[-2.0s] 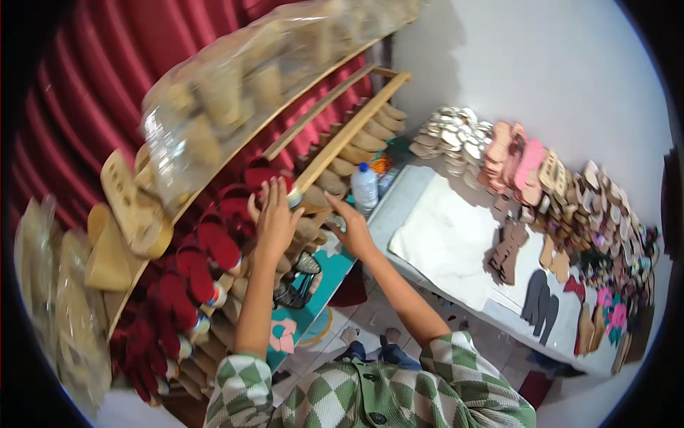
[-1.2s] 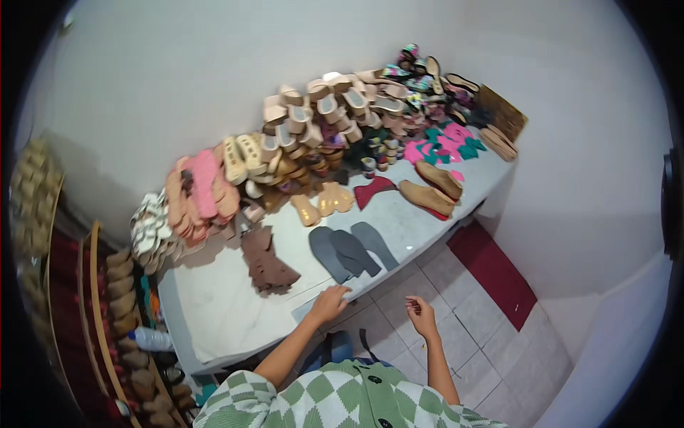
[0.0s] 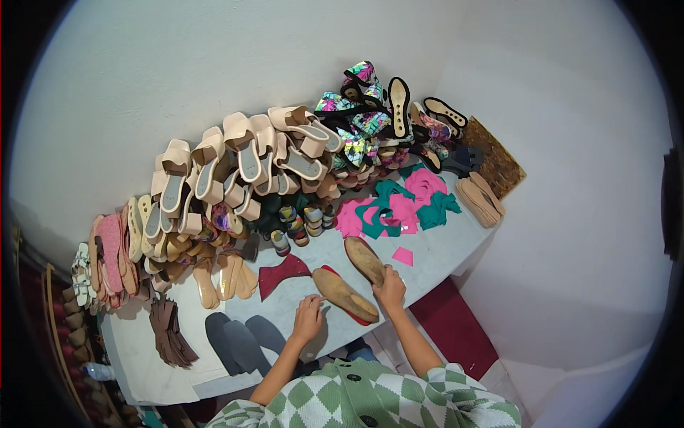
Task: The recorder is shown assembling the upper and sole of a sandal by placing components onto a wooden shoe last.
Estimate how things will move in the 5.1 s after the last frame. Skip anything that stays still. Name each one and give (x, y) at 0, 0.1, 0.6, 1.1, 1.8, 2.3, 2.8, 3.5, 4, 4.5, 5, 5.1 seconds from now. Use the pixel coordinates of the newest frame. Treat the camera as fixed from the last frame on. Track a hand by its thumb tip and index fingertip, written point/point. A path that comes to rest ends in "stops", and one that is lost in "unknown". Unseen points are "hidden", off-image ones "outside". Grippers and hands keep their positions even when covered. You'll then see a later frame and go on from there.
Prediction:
wooden shoe last: (366, 261) (365, 261) (366, 261) (371, 260) (372, 262) (372, 260) (370, 259) (377, 252) (385, 252) stops
red insole: hidden hidden (366, 247) hidden hidden hidden hidden (409, 266) (402, 288) (383, 273) (400, 288) (403, 288)
red insole: (381, 293) (381, 293) (381, 293) (358, 264) (351, 261) (350, 261) (349, 260) (363, 268) (360, 264) stops
left hand: (322, 312)/(325, 300) (332, 299)/(335, 289) (366, 295)/(368, 281) (362, 305)/(369, 288) (360, 308)/(367, 293) (365, 301)/(367, 290) (365, 298)/(368, 289) (373, 293)/(371, 287) (377, 283)/(372, 277) (372, 284)/(364, 272) (367, 277)/(359, 264) (368, 277)/(360, 262)
right hand: (375, 287)/(387, 268) (376, 290)/(385, 268) (380, 287)/(384, 266) (377, 291)/(386, 265) (378, 299)/(386, 269) (380, 295)/(386, 263) (379, 292)/(384, 258) (403, 278)/(400, 252) (393, 267)/(390, 269) (401, 268)/(394, 269) (394, 267)/(392, 255) (395, 267)/(392, 255)

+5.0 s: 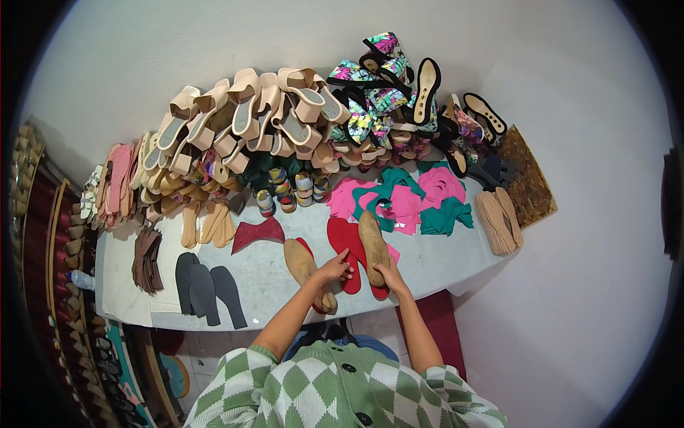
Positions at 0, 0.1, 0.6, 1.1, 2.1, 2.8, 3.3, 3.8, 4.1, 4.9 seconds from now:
wooden shoe last: (374, 247) (376, 247) (391, 243) (328, 247) (259, 292) (256, 279) (257, 284) (263, 284) (262, 285) (259, 289)
red insole: (376, 289) (379, 290) (373, 241) (308, 250) (258, 309) (261, 295) (247, 273) (250, 271) (247, 268) (240, 263)
left hand: (348, 266)/(346, 249) (349, 266)/(348, 248) (356, 253)/(355, 249) (309, 252)/(309, 248) (258, 292)/(254, 283) (258, 278)/(253, 273) (256, 278)/(252, 273) (256, 273)/(255, 270) (255, 273)/(254, 269) (247, 273)/(246, 263)
right hand: (377, 265)/(382, 252) (378, 265)/(382, 252) (392, 272)/(392, 261) (339, 282)/(343, 260) (276, 325)/(285, 300) (276, 308)/(286, 283) (276, 315)/(288, 289) (280, 317)/(291, 290) (278, 318)/(290, 290) (278, 287)/(285, 277)

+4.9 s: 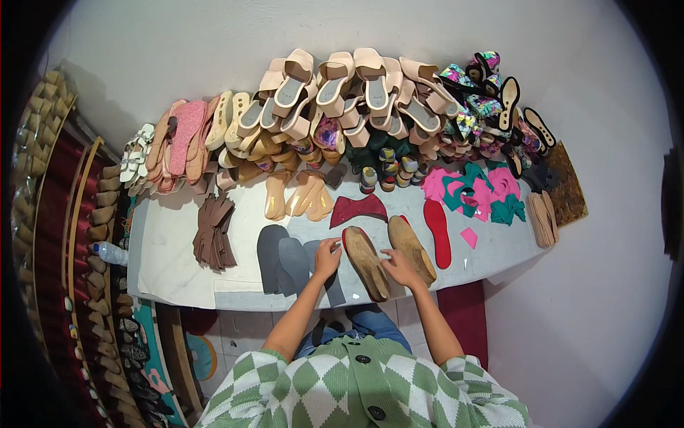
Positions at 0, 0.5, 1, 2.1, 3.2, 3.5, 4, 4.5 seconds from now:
maroon sandal upper: (358, 208) (357, 209) (355, 212) (357, 249) stops
left hand: (340, 250)/(339, 240) (334, 223)/(327, 218) (333, 220)/(329, 225) (336, 261)/(333, 268) (342, 263)/(336, 266) (341, 263)/(334, 265) (343, 262)/(335, 266) (344, 261)/(334, 256)
right hand: (381, 263)/(384, 254) (380, 214)/(384, 208) (371, 216)/(376, 207) (377, 246)/(380, 238) (375, 249)/(380, 241) stops

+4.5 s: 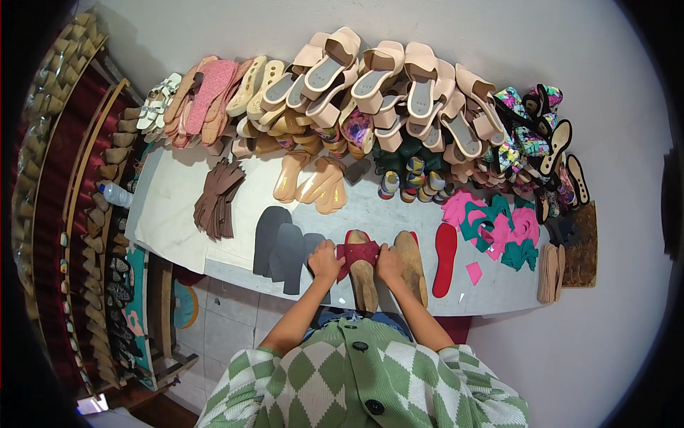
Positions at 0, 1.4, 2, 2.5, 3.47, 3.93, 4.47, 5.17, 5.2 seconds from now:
red insole: (348, 236) (348, 236) hidden hidden hidden (353, 234) (368, 236) stops
left hand: (342, 259)/(333, 251) (339, 262)/(341, 243) (343, 255)/(376, 232) (345, 255)/(366, 237) (345, 253)/(357, 226) (359, 236)/(350, 236) stops
right hand: (377, 257)/(384, 252) (377, 256)/(380, 249) (374, 257)/(379, 254) (372, 257)/(375, 248) (368, 260)/(367, 250) (367, 259)/(368, 249) (367, 260)/(371, 249) stops

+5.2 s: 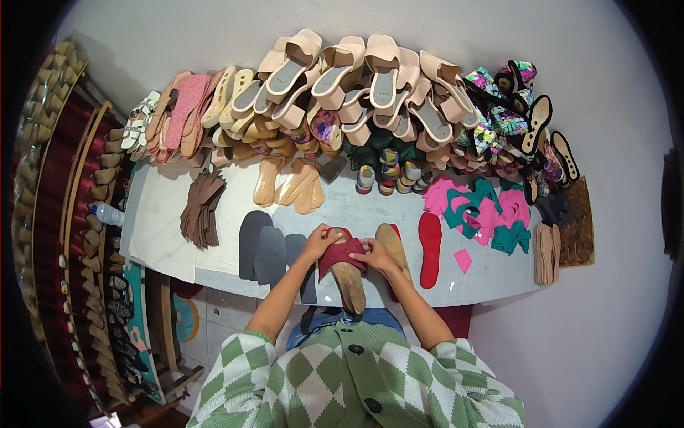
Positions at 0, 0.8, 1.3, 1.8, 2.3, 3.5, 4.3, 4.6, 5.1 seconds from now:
left hand: (341, 235)/(335, 233) (337, 234)/(334, 233) (336, 234)/(334, 233) (338, 235)/(335, 233) (338, 234)/(335, 234) (338, 246)/(329, 240) (330, 251)/(328, 251) (332, 251)/(332, 251) (335, 251)/(336, 247)
right hand: (351, 256)/(357, 244) (356, 248)/(357, 243) (354, 250)/(353, 243) (349, 253)/(349, 245) (346, 257)/(350, 244) (342, 269)/(357, 247) stops

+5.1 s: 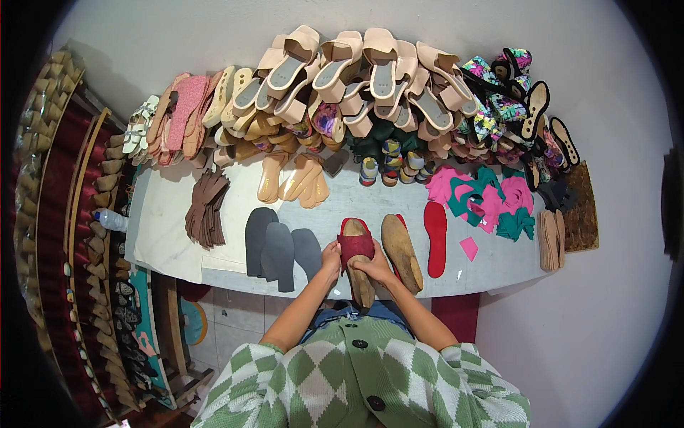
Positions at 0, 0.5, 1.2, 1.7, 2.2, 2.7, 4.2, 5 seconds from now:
wooden shoe last: (358, 265) (360, 266) (360, 266) (360, 266) (359, 267) (360, 264) (360, 265) (358, 246)
red insole: (344, 225) (346, 224) (346, 224) (345, 225) (343, 226) (345, 225) (354, 288) (347, 274)
maroon sandal upper: (356, 246) (358, 247) (360, 246) (358, 247) (357, 248) (358, 247) (355, 245) (357, 224)
left hand: (341, 244)/(342, 241) (341, 244)/(341, 242) (350, 241)/(351, 241) (349, 241)/(348, 236) (349, 242)/(348, 238) (356, 256)/(352, 248) (353, 254)/(348, 254) (348, 256)/(343, 241)
right hand: (353, 264)/(367, 238) (354, 266)/(369, 239) (354, 263)/(368, 239) (356, 266)/(369, 239) (354, 264)/(367, 229) (358, 271)/(367, 243) (360, 264)/(364, 245) (359, 250)/(373, 233)

